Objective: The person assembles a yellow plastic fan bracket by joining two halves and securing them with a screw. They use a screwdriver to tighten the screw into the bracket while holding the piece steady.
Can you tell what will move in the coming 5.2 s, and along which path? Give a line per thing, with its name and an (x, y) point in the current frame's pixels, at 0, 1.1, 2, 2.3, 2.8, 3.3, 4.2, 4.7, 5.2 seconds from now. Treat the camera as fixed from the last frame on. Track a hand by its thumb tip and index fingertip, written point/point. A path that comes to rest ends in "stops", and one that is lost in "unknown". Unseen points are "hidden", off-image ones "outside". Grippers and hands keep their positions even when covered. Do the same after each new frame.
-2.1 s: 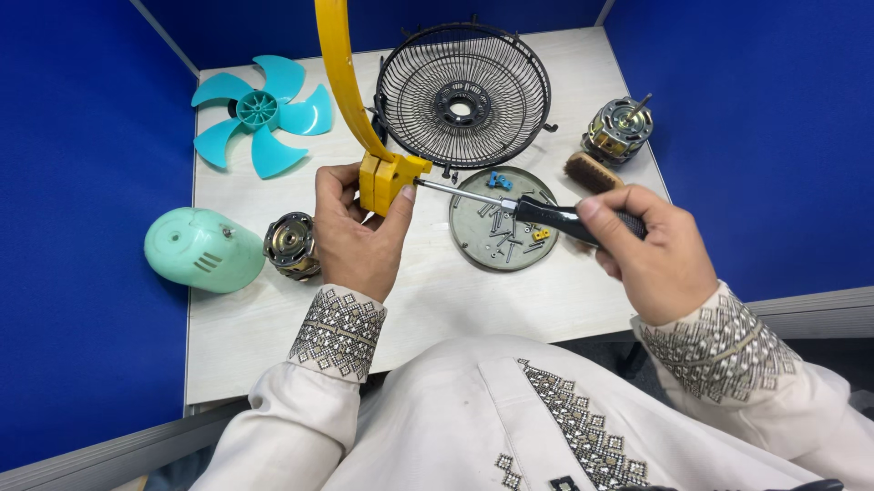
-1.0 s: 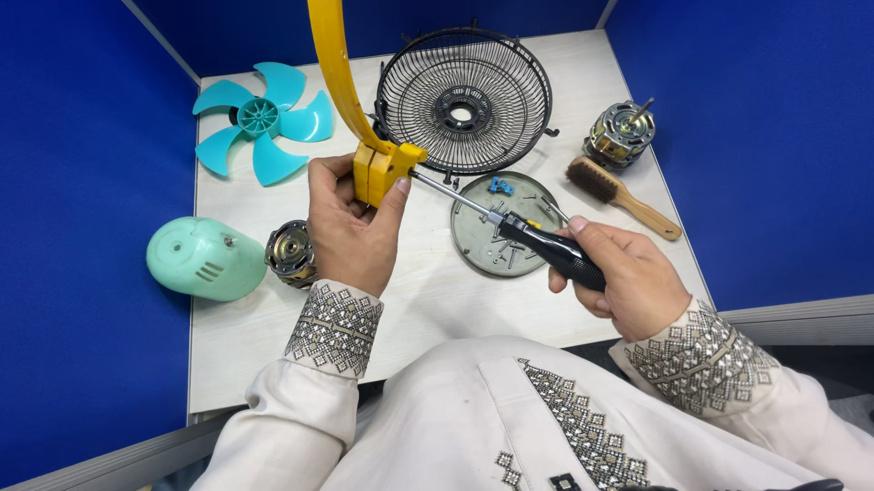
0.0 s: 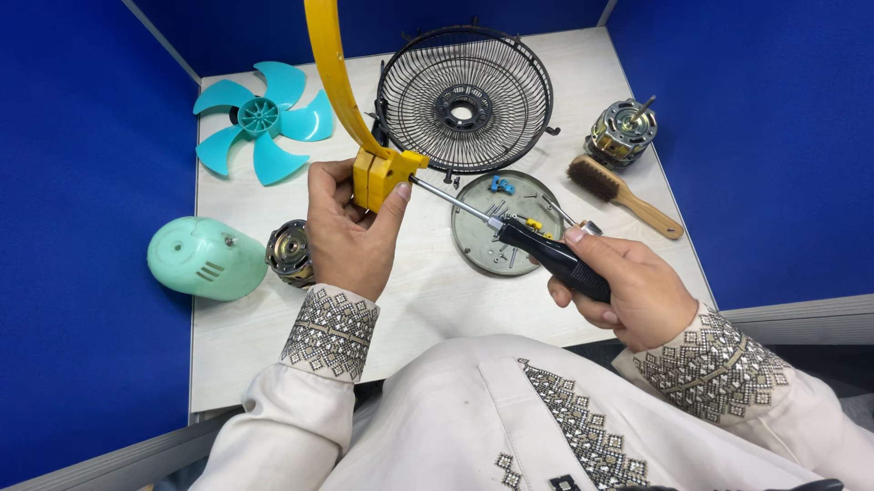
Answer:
yellow curved plastic fan bracket: (377, 157) (367, 163) (373, 173) (372, 172) (366, 172) (371, 179) (359, 186) (355, 186) (349, 182)
large black-handled screwdriver: (518, 235) (518, 241) (523, 239) (524, 231) (518, 235) (525, 235) (502, 257) (502, 255) (493, 253)
left hand: (406, 186)/(365, 164) (396, 197)/(354, 170) (403, 206)/(364, 154) (404, 204)/(363, 150) (398, 203)/(356, 153) (403, 211)/(369, 163) (396, 211)/(372, 174) (404, 199)/(373, 177) (395, 192)/(362, 160)
right hand: (568, 229)/(541, 256) (555, 282)/(559, 250) (562, 264)/(571, 228) (568, 244)/(567, 220) (558, 273)/(571, 225) (568, 275)/(582, 226) (542, 296)/(529, 261) (546, 279)/(521, 277) (532, 301)/(530, 258)

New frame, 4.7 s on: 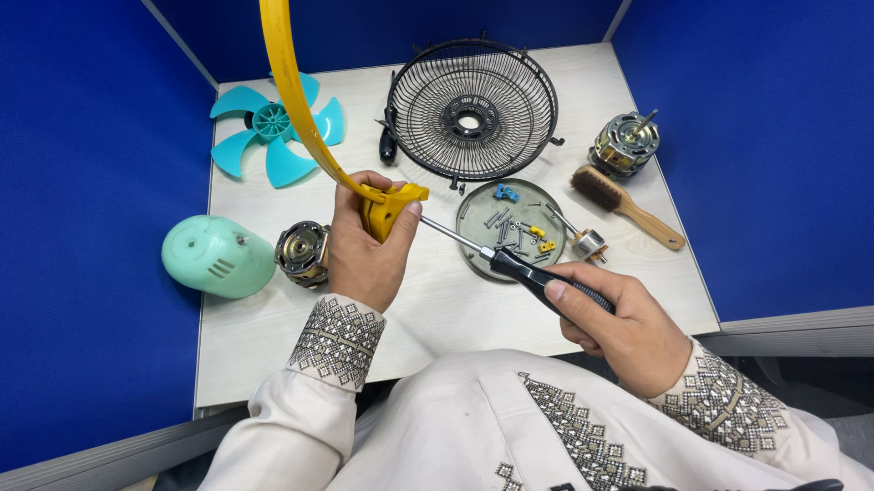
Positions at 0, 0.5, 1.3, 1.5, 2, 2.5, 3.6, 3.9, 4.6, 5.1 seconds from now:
yellow curved plastic fan bracket: (369, 194) (363, 190) (361, 195) (361, 194) (361, 196) (365, 194) (364, 179) (363, 176) (371, 166) (377, 156)
left hand: (415, 208)/(386, 185) (407, 200)/(376, 168) (410, 201)/(382, 172) (410, 200)/(383, 169) (412, 204)/(389, 174) (419, 204)/(392, 170) (414, 193)/(386, 156) (413, 187)/(386, 153) (421, 178)/(394, 145) (427, 172)/(402, 140)
right hand: (555, 291)/(529, 288) (541, 313)/(539, 270) (552, 294)/(558, 256) (559, 283)/(560, 264) (545, 311)/(555, 272) (564, 287)/(559, 267) (539, 283)/(528, 288) (537, 282)/(526, 281) stops

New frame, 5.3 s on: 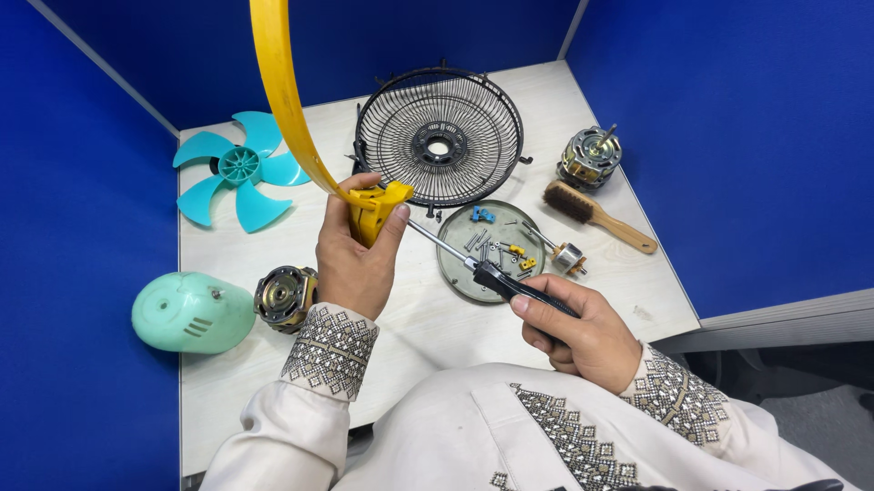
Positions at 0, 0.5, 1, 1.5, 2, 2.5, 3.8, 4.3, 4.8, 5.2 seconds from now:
yellow curved plastic fan bracket: (355, 200) (352, 199) (348, 202) (349, 204) (344, 216) (348, 215) (347, 216) (342, 221) stops
left hand: (405, 211)/(379, 179) (403, 210)/(376, 177) (400, 210)/(372, 180) (401, 211)/(373, 181) (397, 219)/(366, 192) (400, 221)/(371, 193) (397, 228)/(369, 196) (395, 229)/(367, 200) stops
right hand: (522, 301)/(514, 303) (520, 302)/(510, 303) (516, 300)/(505, 301) (517, 301)/(507, 304) (516, 303)/(510, 306) (518, 304)/(510, 305) (529, 302)/(522, 305) (536, 286)/(517, 292) (515, 323)/(516, 288) (517, 324)/(517, 289)

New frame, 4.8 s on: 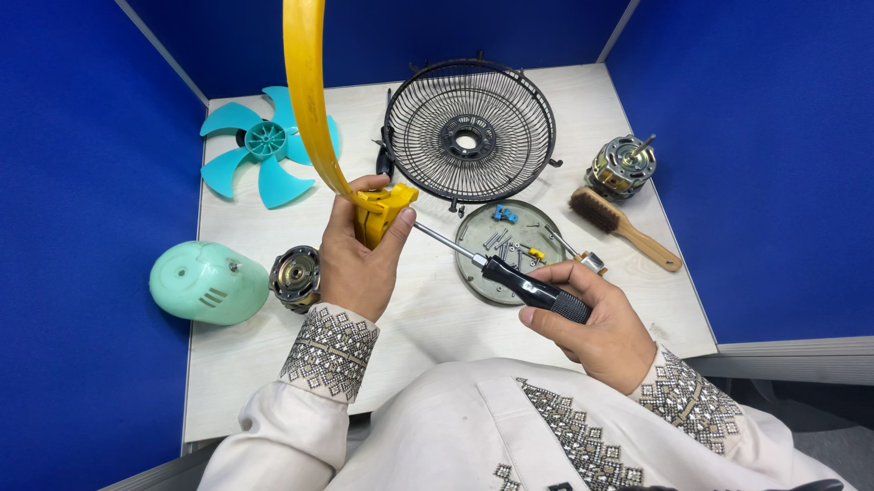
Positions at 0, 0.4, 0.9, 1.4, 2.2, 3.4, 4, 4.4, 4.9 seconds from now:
yellow curved plastic fan bracket: (362, 202) (361, 203) (357, 202) (357, 205) (342, 198) (333, 204) stops
left hand: (412, 215)/(386, 183) (412, 216)/(388, 184) (410, 216)/(385, 181) (409, 214)/(383, 180) (403, 203)/(357, 150) (393, 203)/(361, 172) stops
right hand: (523, 318)/(528, 284) (525, 319)/(528, 285) (525, 312)/(518, 312) (543, 292)/(551, 263) (541, 279)/(538, 287) (533, 310)/(538, 283) (545, 280)/(536, 286) (536, 300)/(540, 281) (534, 299)/(537, 280)

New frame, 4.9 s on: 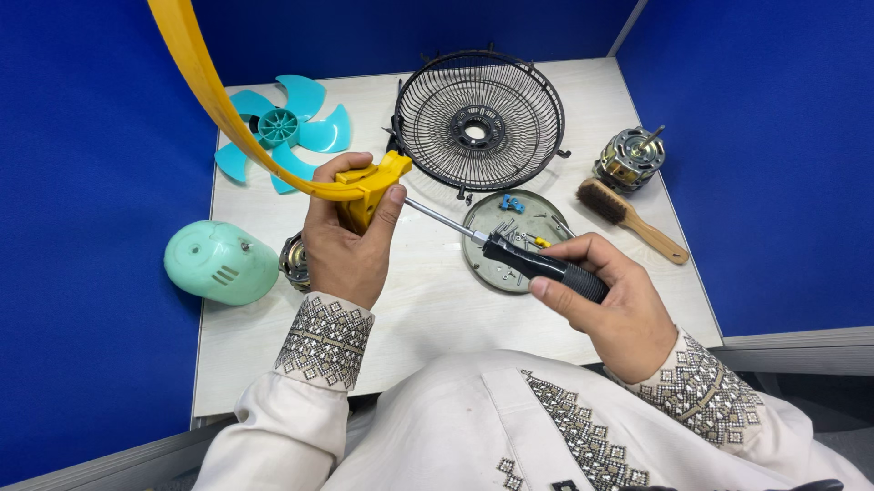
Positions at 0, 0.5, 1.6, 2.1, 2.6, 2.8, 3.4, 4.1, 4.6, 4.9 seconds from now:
yellow curved plastic fan bracket: (343, 191) (340, 189) (321, 179) (328, 186) (335, 182) (340, 180) (344, 179) (336, 185) (338, 181) (346, 188)
left hand: (402, 190)/(371, 160) (398, 190)/(366, 157) (388, 176)/(347, 139) (401, 186)/(343, 129) (405, 179)/(365, 142) (408, 175)/(370, 138) (409, 176)/(373, 141) (400, 179)/(360, 143) (401, 173)/(361, 140) (407, 182)/(370, 149)
right hand: (544, 287)/(547, 269) (545, 283)/(543, 270) (557, 244)/(546, 273) (541, 295)/(551, 249) (545, 292)/(555, 260) (552, 269)/(539, 270) (552, 268)/(544, 253) (548, 295)/(560, 244) (548, 293)/(557, 242) (561, 237)/(532, 255)

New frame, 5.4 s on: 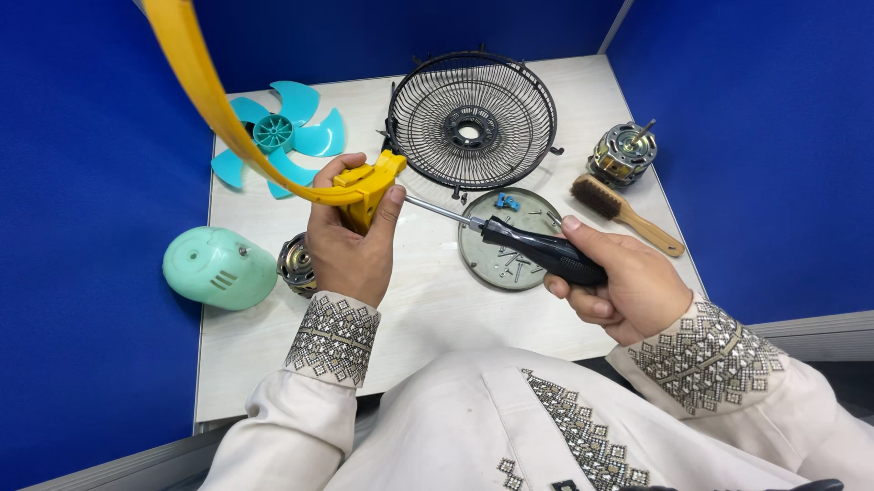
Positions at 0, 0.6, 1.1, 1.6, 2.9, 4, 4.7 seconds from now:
yellow curved plastic fan bracket: (340, 195) (340, 194) (352, 197) (347, 213) (350, 202) (334, 201) (345, 208)
large black-handled screwdriver: (505, 235) (504, 240) (509, 249) (504, 262) (504, 256) (492, 256) (557, 238)
left hand: (401, 189)/(364, 157) (400, 191)/(365, 157) (409, 204)/(377, 166) (410, 211)/(379, 174) (410, 200)/(384, 170) (403, 191)/(372, 156) (420, 208)/(401, 170)
right hand: (559, 232)/(534, 243) (554, 245)/(540, 269) (549, 251)/(526, 278) (525, 301)/(523, 264) (526, 296)/(521, 255) (517, 288)/(502, 259) (525, 281)/(526, 249)

